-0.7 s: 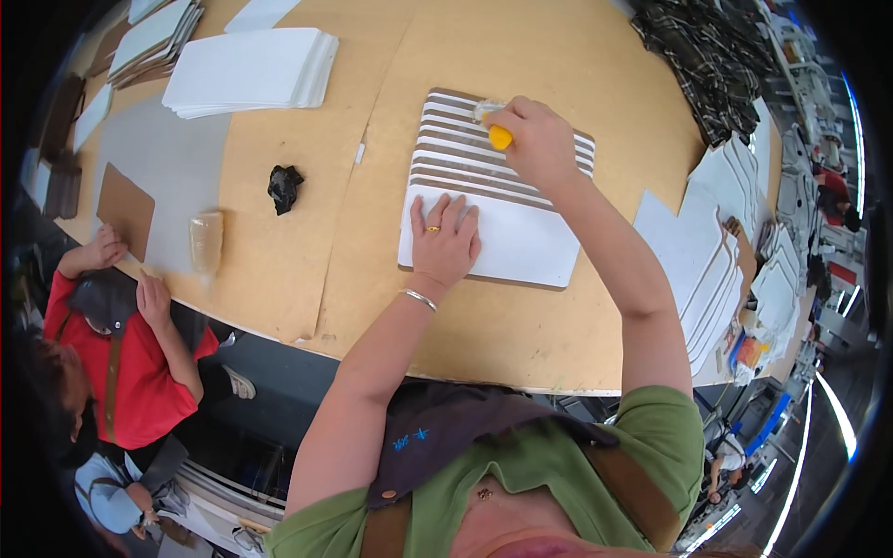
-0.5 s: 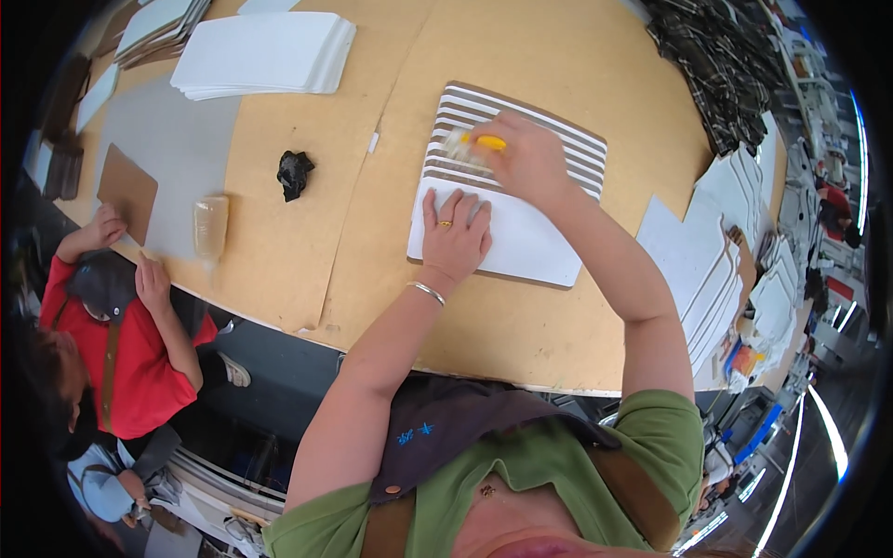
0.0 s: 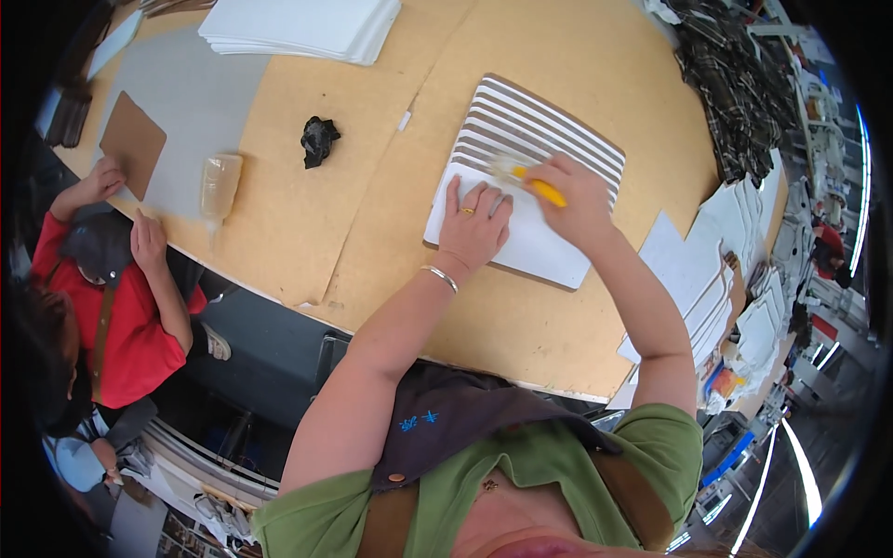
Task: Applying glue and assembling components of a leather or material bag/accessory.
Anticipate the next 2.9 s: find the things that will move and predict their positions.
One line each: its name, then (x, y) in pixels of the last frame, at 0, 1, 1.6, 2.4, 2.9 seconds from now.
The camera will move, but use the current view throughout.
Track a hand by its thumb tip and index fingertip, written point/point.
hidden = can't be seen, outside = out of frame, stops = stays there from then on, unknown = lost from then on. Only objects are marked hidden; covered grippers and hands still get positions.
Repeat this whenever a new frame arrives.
yellow-handled glue brush: (525, 176) (518, 78) (530, 70) (513, 106) (603, 168)
right hand: (533, 187)/(529, 179) (511, 88)/(513, 80) (531, 74)/(528, 69) (533, 117)/(537, 106) (601, 176)/(600, 169)

